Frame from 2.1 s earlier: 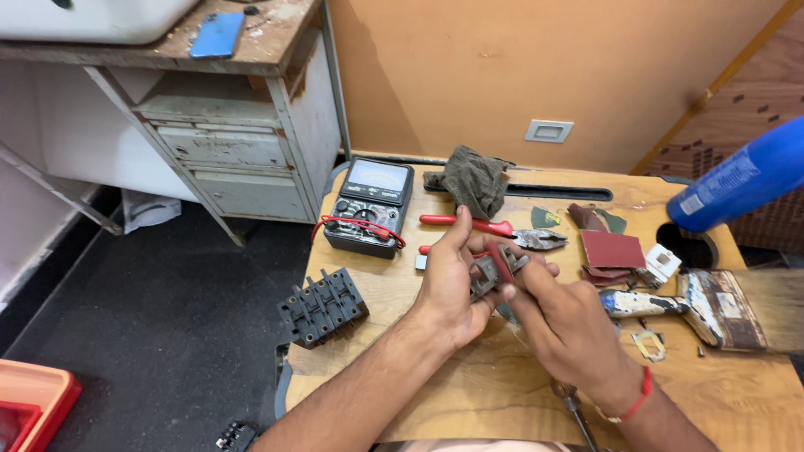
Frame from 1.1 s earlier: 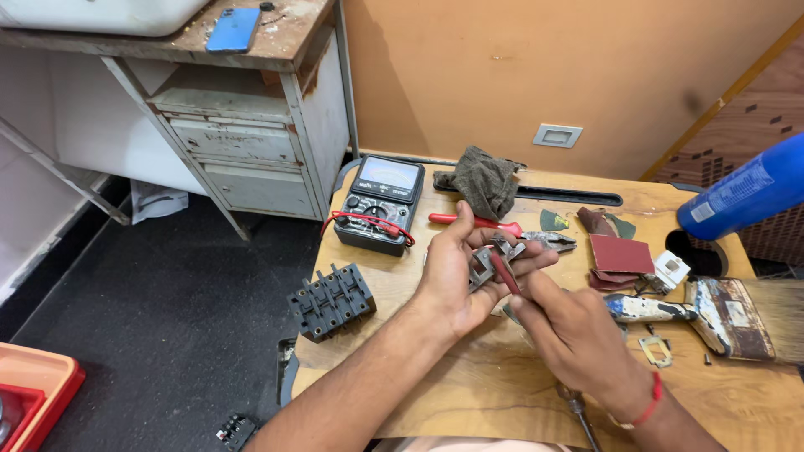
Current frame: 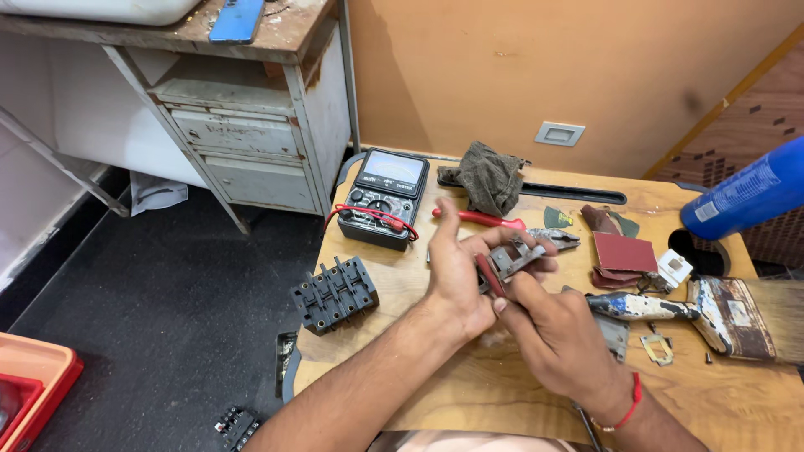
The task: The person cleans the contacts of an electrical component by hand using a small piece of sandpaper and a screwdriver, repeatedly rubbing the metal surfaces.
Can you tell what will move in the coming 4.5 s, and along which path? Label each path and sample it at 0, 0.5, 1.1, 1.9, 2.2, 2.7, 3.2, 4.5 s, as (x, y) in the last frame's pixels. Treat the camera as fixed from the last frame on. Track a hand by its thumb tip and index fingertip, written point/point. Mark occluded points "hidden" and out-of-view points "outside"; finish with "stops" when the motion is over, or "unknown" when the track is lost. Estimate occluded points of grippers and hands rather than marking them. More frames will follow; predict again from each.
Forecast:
grey contact block with metal contacts: (507, 262) (495, 259) (499, 265) (497, 263) (493, 260) (490, 259) (492, 261) (494, 242)
yellow screwdriver wrapped in red sandpaper: (495, 284) (504, 287) (533, 267) (520, 268) (516, 280) (511, 267) (523, 267) (505, 248)
left hand: (432, 197)/(525, 241) (426, 204)/(511, 235) (433, 201)/(520, 236) (441, 201)/(516, 240) (439, 199)/(513, 238) (432, 198)/(507, 237) (445, 198)/(512, 237) (482, 212)/(489, 211)
right hand: (502, 305)/(514, 307) (512, 309)/(523, 309) (538, 285)/(550, 297) (527, 290)/(535, 283) (521, 301)/(527, 292) (518, 290)/(531, 286) (531, 291)/(550, 291) (505, 246)/(512, 255)

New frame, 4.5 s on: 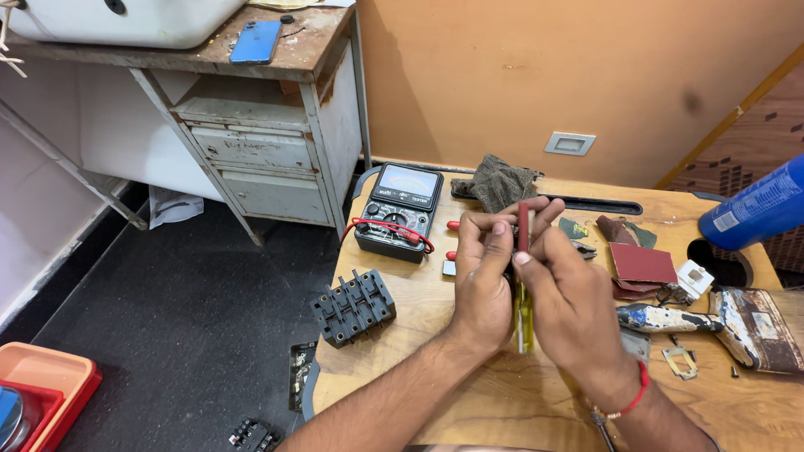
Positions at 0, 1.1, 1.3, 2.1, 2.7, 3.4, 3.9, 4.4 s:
grey contact block with metal contacts: (513, 251) (508, 252) (510, 250) (487, 233) (489, 236) (491, 246) (497, 252) (502, 256)
yellow screwdriver wrapped in red sandpaper: (523, 257) (519, 258) (523, 250) (504, 292) (536, 257) (516, 232) (520, 234) (529, 230)
left hand: (500, 221)/(507, 220) (497, 216)/(503, 215) (501, 217)/(502, 218) (465, 195)/(475, 200) (463, 193)/(486, 204) (476, 206)/(511, 203) (486, 212)/(529, 213) (493, 218)/(538, 217)
right hand: (523, 255)/(531, 265) (517, 261)/(526, 264) (526, 254)/(523, 230) (508, 303)/(528, 308) (539, 268)/(547, 276) (523, 252)/(522, 233) (529, 261)/(526, 239) (539, 257)/(536, 238)

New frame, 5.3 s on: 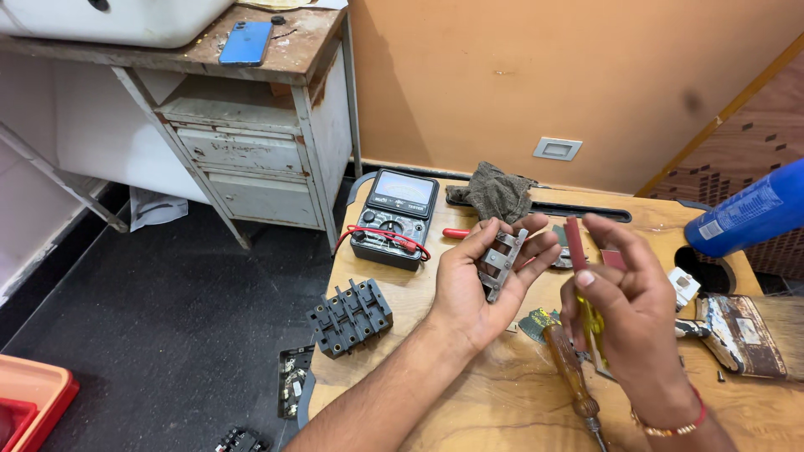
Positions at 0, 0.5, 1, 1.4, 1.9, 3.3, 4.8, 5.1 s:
yellow screwdriver wrapped in red sandpaper: (580, 270) (566, 282) (530, 292) (571, 279) (572, 278) (581, 281) (571, 296) (570, 291)
left hand: (489, 221)/(514, 218) (492, 222)/(507, 229) (489, 225)/(510, 236) (523, 272)/(512, 281) (512, 299)/(516, 275) (566, 273)/(569, 267) (565, 259)/(563, 257) (560, 260)/(561, 260)
right hand: (583, 275)/(587, 223) (577, 290)/(564, 272) (536, 313)/(539, 297) (574, 284)/(572, 273) (575, 287)/(571, 276) (578, 292)/(583, 277) (591, 291)/(566, 287) (585, 305)/(562, 281)

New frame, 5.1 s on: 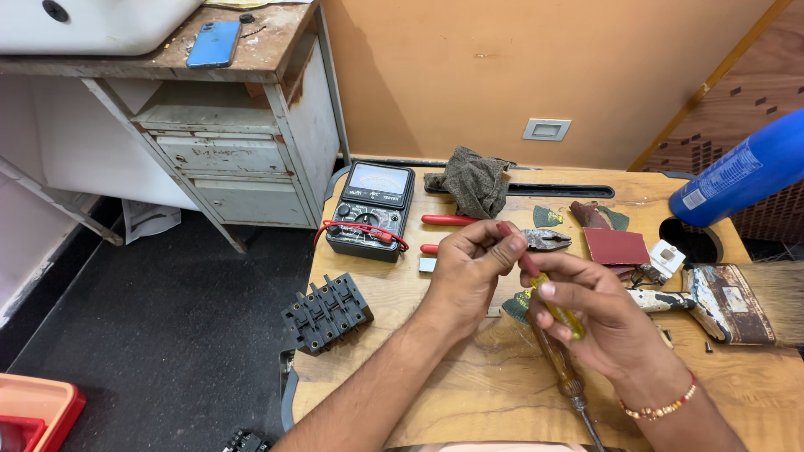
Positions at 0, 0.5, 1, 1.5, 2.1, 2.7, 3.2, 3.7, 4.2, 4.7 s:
grey contact block with metal contacts: hidden hidden (478, 286) (488, 287) (472, 310) (488, 309) (490, 302) (498, 300) (484, 281) (504, 316)
yellow screwdriver wrapped in red sandpaper: (533, 272) (548, 273) (569, 261) (564, 263) (518, 295) (512, 295) (509, 294) (518, 285) (518, 297) (523, 295)
left hand: (518, 241)/(521, 242) (538, 251)/(542, 244) (465, 325)/(469, 262) (468, 295)/(467, 284) (468, 262)/(484, 276) (478, 251)/(510, 265) (458, 232)/(532, 241) (464, 225)/(550, 252) (452, 206)/(544, 232) (503, 234)/(575, 275)
right hand: (549, 286)/(528, 263) (564, 273)/(550, 268) (582, 272)/(573, 264) (578, 278)/(568, 272) (533, 308)/(534, 294) (524, 315)/(525, 304) (523, 313)/(528, 304) (533, 301)/(538, 291) (532, 317)/(541, 305) (544, 309)/(551, 295)

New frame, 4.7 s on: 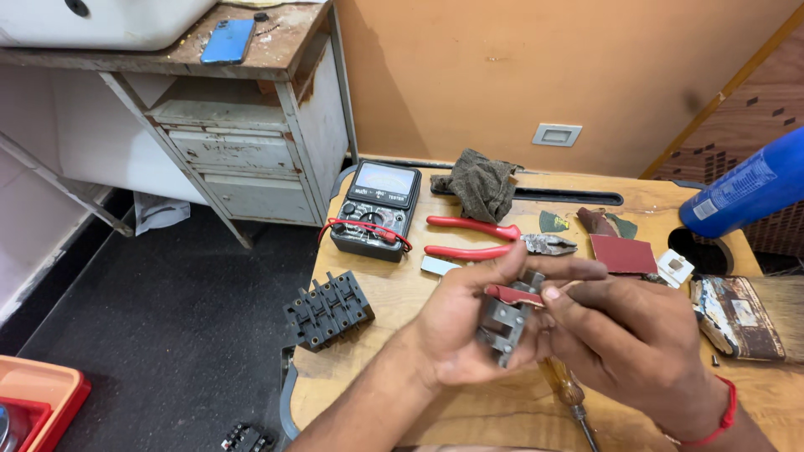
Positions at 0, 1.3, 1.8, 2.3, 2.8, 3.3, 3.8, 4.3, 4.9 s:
grey contact block with metal contacts: (507, 319) (504, 323) (504, 325) (508, 326) (504, 328) (503, 323) (503, 326) (491, 315) (495, 320)
yellow screwdriver wrapped in red sandpaper: (528, 299) (529, 308) (550, 311) (525, 322) (530, 325) (518, 341) (532, 320) (527, 333) (519, 296)
left hand: (510, 237)/(581, 280) (526, 274)/(585, 281) (524, 275)/(586, 284) (526, 273)/(586, 278) (517, 275)/(590, 271) (517, 274)/(583, 272) (509, 282)/(584, 276) (487, 238)/(567, 260) (463, 232)/(564, 260)
right hand: (549, 314)/(556, 299) (551, 326)/(563, 311) (573, 316)/(571, 308) (553, 335)/(556, 321) (549, 332)/(576, 332) (548, 356)/(552, 346) (550, 336)/(559, 321) (547, 352)/(559, 341) (532, 310)/(539, 297)

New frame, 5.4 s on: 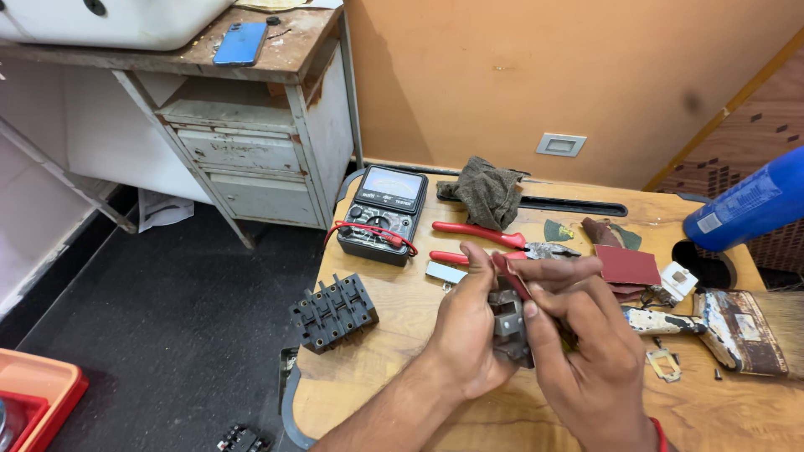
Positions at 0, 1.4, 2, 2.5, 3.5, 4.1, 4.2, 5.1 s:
grey contact block with metal contacts: (509, 324) (506, 306) (503, 296) (498, 278) (515, 253) (530, 256) stops
yellow screwdriver wrapped in red sandpaper: (520, 288) (526, 331) (530, 295) (531, 302) (551, 272) (557, 263) (572, 250) (553, 269)
left hand: (462, 241)/(573, 268) (455, 231)/(485, 202) (536, 310)/(516, 271) (494, 269)/(506, 268) (518, 245)/(514, 249) (525, 251)/(522, 254) (529, 258)/(526, 255) (524, 260)/(524, 259)
right hand: (535, 309)/(542, 299) (540, 337)/(525, 330) (547, 297)/(526, 296) (542, 304)/(522, 296) (554, 287)/(555, 296) (555, 281)/(557, 291) (573, 269)/(572, 279) (555, 284)/(557, 286)

